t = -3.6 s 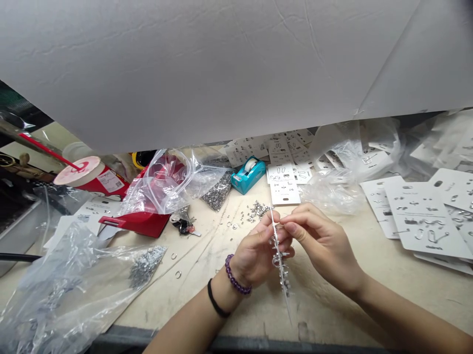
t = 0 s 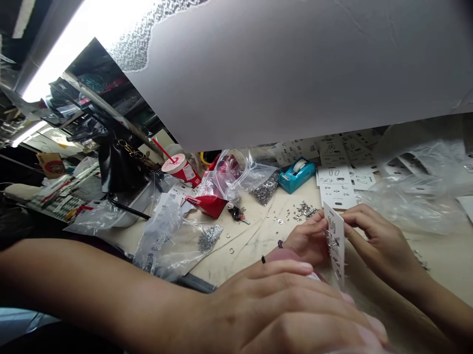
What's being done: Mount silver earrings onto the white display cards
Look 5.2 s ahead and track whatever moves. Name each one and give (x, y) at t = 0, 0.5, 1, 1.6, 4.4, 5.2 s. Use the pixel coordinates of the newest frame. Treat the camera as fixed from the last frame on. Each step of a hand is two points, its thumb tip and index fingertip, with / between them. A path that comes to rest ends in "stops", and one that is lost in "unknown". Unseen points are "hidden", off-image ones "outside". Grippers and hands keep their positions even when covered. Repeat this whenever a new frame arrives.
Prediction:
white display card with silver earrings: (336, 244) (336, 243) (334, 251) (333, 245) (301, 225) (319, 245)
right hand: (338, 221)/(333, 226) (337, 222)/(332, 226) (338, 218)/(332, 224) (341, 215)/(335, 222) (360, 204)/(366, 234) (342, 215)/(336, 220)

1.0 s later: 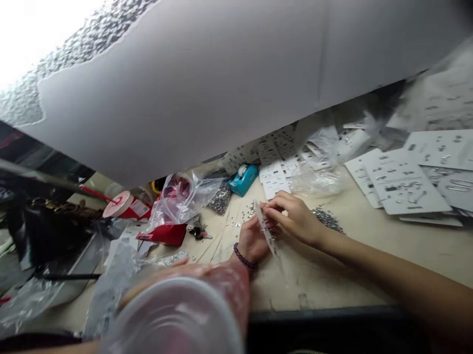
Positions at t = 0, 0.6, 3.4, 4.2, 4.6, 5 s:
white display card with silver earrings: (269, 239) (268, 234) (246, 226) (256, 238) stops
right hand: (267, 210)/(265, 216) (267, 207)/(265, 214) (276, 194)/(285, 216) (267, 207)/(266, 212) (312, 173)/(310, 173) (298, 179)/(292, 178)

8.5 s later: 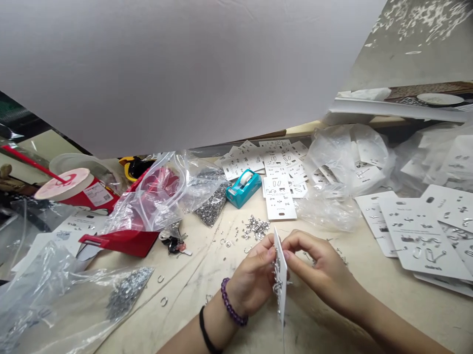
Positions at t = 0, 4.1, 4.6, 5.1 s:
white display card with silver earrings: (280, 277) (265, 274) stops
left hand: (277, 251)/(278, 251) (267, 242)/(268, 235) stops

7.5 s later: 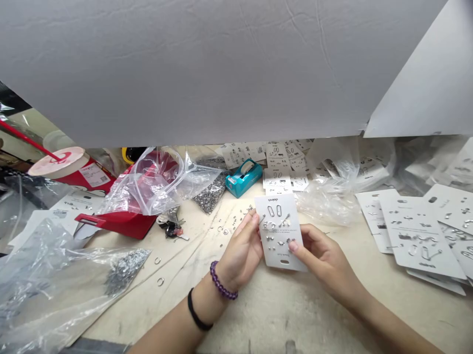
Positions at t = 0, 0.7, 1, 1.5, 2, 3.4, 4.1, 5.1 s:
white display card with silver earrings: (281, 232) (285, 234) (284, 234) (283, 233) (280, 228) (286, 215) (288, 218) (295, 230)
left hand: (261, 214)/(268, 209) (267, 226)/(259, 224) (269, 227)/(257, 224) (269, 225)/(258, 224) (265, 222)/(262, 220) (266, 220)/(257, 208) (254, 212)/(262, 221) (264, 229)/(260, 214)
right hand: (291, 243)/(283, 235) (315, 241)/(306, 233) (315, 242)/(307, 234) (313, 241)/(304, 234) (311, 242)/(303, 231) (323, 222)/(321, 210) (325, 225)/(324, 211) (333, 236)/(335, 232)

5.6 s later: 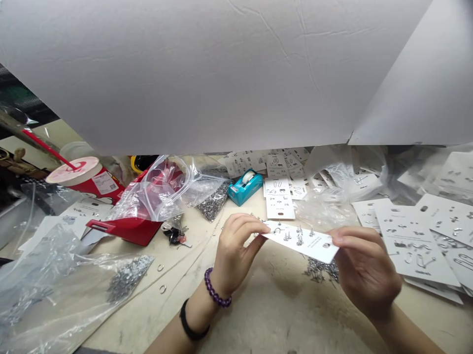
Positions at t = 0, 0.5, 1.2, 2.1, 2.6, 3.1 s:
white display card with silver earrings: (299, 239) (294, 230) outside outside stops
white display card with silver earrings: (280, 206) (280, 206) (280, 206) (278, 206) (303, 204) (248, 189)
left hand: (265, 236)/(269, 233) (272, 231)/(268, 237) (276, 239)/(275, 235) (271, 241)/(278, 241) (252, 220)/(246, 194) (244, 204)/(247, 196)
right hand: (331, 248)/(334, 243) (309, 232)/(302, 217) outside (283, 224)/(267, 192) (323, 192)/(320, 206) (272, 244)/(269, 224)

